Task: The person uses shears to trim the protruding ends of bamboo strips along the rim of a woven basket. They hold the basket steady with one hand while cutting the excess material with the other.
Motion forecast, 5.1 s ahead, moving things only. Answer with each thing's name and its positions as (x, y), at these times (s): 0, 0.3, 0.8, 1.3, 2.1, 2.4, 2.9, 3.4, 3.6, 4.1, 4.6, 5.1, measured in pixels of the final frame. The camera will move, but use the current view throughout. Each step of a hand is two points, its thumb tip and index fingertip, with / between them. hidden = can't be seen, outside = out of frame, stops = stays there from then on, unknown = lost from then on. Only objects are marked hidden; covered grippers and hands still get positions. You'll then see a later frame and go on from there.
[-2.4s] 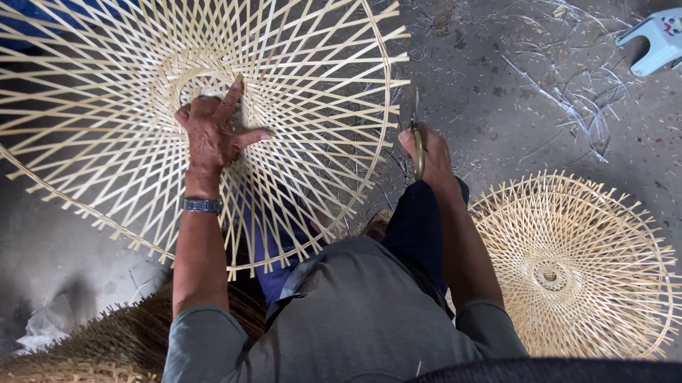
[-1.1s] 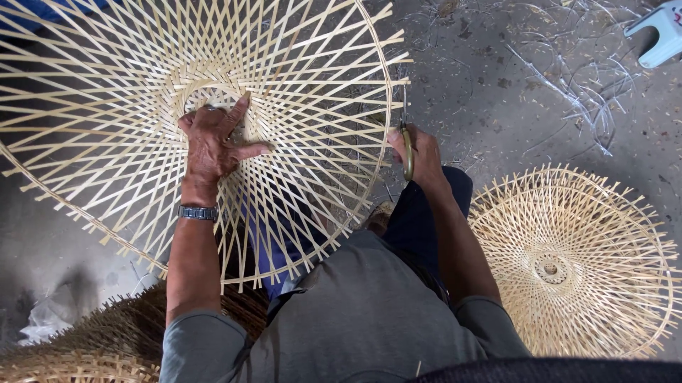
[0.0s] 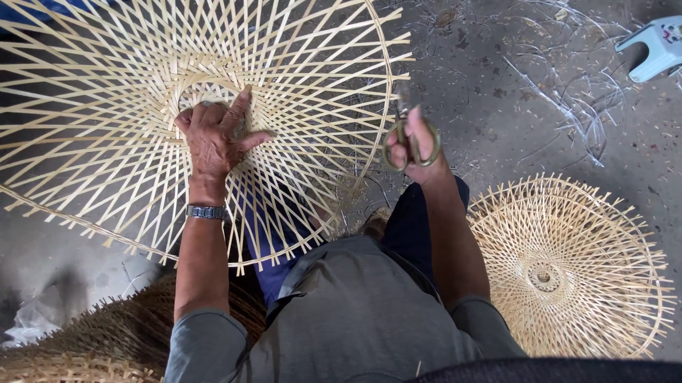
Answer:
round woven bamboo basket frame: (205, 101) (203, 100) (205, 100) (206, 101) (204, 98) (210, 92) (211, 91) (203, 90) (202, 89) (199, 88) stops
left hand: (275, 141)/(249, 91) (270, 142)/(245, 90) (269, 145)/(250, 98) (270, 147)/(252, 100) (269, 147)/(250, 97) (274, 137)/(253, 84) (284, 109)/(236, 66) (283, 114)/(237, 72) (282, 113)/(237, 71) (279, 114)/(233, 68) (280, 120)/(234, 70) (277, 124)/(232, 73)
right hand: (421, 102)/(394, 137) (420, 107)/(392, 136) (394, 123)/(407, 137) (394, 119)/(400, 134) (394, 120)/(401, 138) (386, 127)/(384, 136) (399, 139)/(403, 142) (390, 122)/(395, 137) (389, 122)/(396, 140) (395, 128)/(403, 139) (389, 119)/(400, 135) (387, 124)/(397, 143)

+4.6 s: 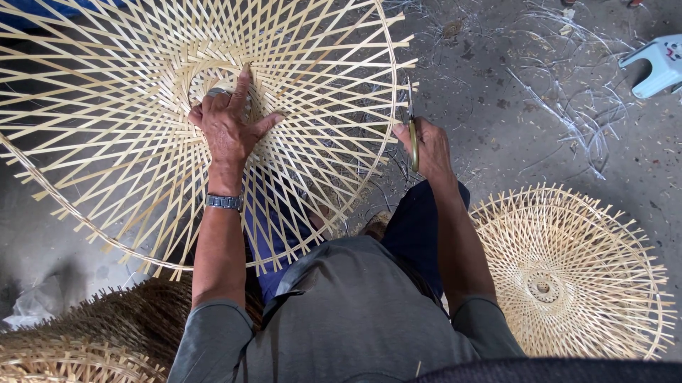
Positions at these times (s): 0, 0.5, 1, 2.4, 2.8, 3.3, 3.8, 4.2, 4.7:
brass-handled shears: (412, 126) (408, 129) (411, 127) (417, 123) (409, 117) stops
left hand: (289, 121)/(247, 70) (286, 124)/(244, 72) (282, 125)/(240, 76) (275, 130)/(235, 77) (278, 132)/(242, 79) (278, 133)/(240, 79) (277, 136)/(246, 82) (275, 135)/(242, 81) (276, 128)/(232, 73)
right hand: (397, 124)/(406, 140) (394, 129)/(403, 148) (395, 123)/(402, 143) (402, 121)/(410, 136) (392, 115)/(405, 129) (395, 118)/(403, 136) (398, 110)/(403, 125) (394, 109)/(404, 127) (391, 114)/(401, 132)

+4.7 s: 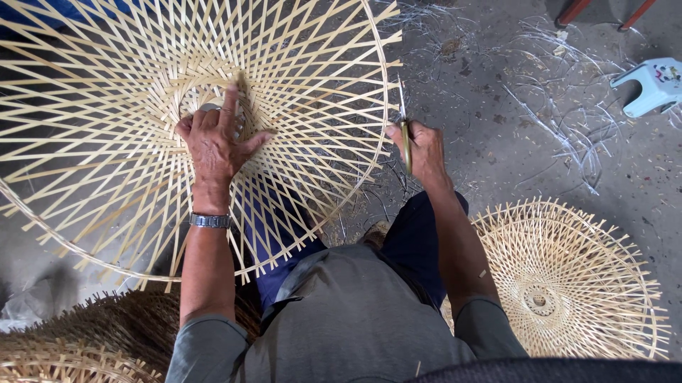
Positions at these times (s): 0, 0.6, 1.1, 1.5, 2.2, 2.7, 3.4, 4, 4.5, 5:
brass-handled shears: (405, 127) (409, 127) (408, 128) (408, 127) (420, 130) (411, 124) (414, 117) (413, 126) (421, 111) (422, 114)
right hand: (390, 126)/(400, 144) (396, 126)/(400, 141) (394, 126)/(403, 142) (394, 125)/(399, 143) (406, 128)/(410, 141) (396, 124)/(405, 143) (400, 114)/(405, 128) (400, 128)/(406, 142) (406, 110)/(410, 123) (406, 115)/(411, 131)

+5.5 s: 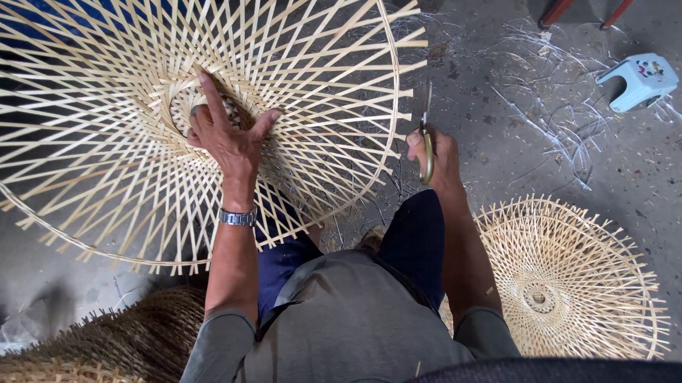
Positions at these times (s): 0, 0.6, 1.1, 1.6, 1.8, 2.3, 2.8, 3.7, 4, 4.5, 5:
brass-handled shears: (425, 134) (411, 125) (405, 136) (405, 135) (403, 140) (406, 135) (405, 130) stops
left hand: (282, 112)/(203, 82) (274, 115)/(197, 79) (272, 124)/(202, 81) (271, 129)/(201, 87) (272, 124)/(200, 83) (275, 132)/(208, 84) (275, 134)/(207, 85) (269, 134)/(206, 82) (269, 134)/(208, 82) (268, 135)/(206, 83) (272, 145)/(217, 87)
right hand: (411, 134)/(412, 144) (397, 124)/(397, 135) (391, 136)/(394, 151) (393, 137)/(395, 153) (388, 140)/(395, 158) (393, 134)/(396, 142) (390, 129)/(392, 138) (395, 132)/(396, 145) (392, 127)/(396, 141) (393, 132)/(396, 147) (395, 128)/(398, 140)

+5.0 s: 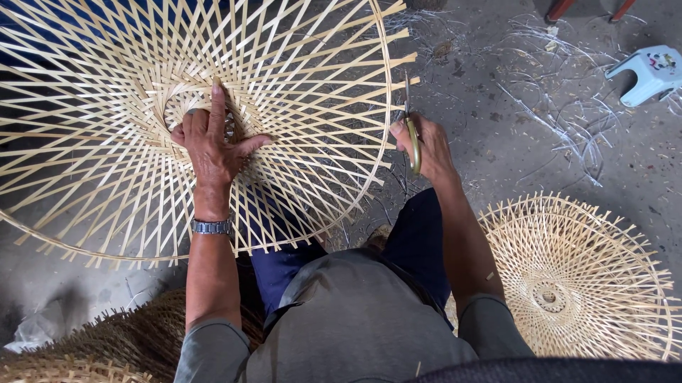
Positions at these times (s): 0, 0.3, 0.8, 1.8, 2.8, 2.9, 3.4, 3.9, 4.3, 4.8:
brass-handled shears: (410, 123) (407, 125) (414, 138) (415, 140) (410, 132) (410, 137) (410, 129) (412, 131) (412, 130) (410, 124)
left hand: (273, 144)/(217, 88) (272, 142)/(214, 87) (289, 115)/(210, 78) (277, 117)/(199, 71) (276, 125)/(201, 80) (273, 128)/(199, 83) (274, 133)/(206, 84) (271, 132)/(203, 85) (273, 138)/(210, 86) (275, 140)/(214, 88)
right hand: (396, 124)/(401, 137) (392, 127)/(401, 145) (398, 137)/(402, 150) (404, 138)/(403, 146) (395, 135)/(404, 152) (397, 141)/(404, 154) (397, 127)/(401, 137) (397, 133)/(404, 150) (399, 129)/(402, 137) (396, 125)/(401, 139)

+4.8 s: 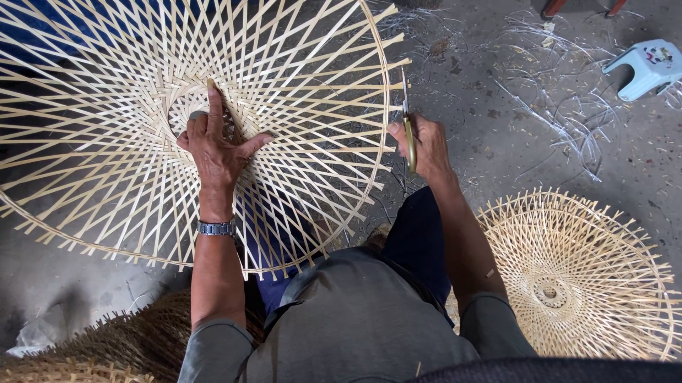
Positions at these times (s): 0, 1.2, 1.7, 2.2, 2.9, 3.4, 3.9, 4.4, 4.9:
round woven bamboo basket frame: (196, 113) (198, 120) (201, 120) (201, 119) (202, 118) (197, 122) (205, 130) (212, 131) (238, 142)
brass-handled shears: (407, 122) (404, 124) (400, 140) (405, 143) (405, 134) (404, 146) (401, 135) (399, 149) (407, 156)
left hand: (274, 141)/(212, 90) (270, 151)/(217, 96) (270, 155)/(221, 97) (271, 149)/(226, 98) (270, 151)/(228, 99) (265, 160)/(226, 108) (271, 164)/(235, 112) (277, 167)/(245, 118) (298, 147)/(242, 114)
right hand: (394, 123)/(399, 138) (389, 125)/(400, 134) (384, 141)/(387, 148) (392, 141)/(396, 146) (389, 135)/(402, 150) (392, 149)/(396, 157) (387, 136)/(395, 149) (380, 151)/(380, 150) (387, 153)/(389, 160)

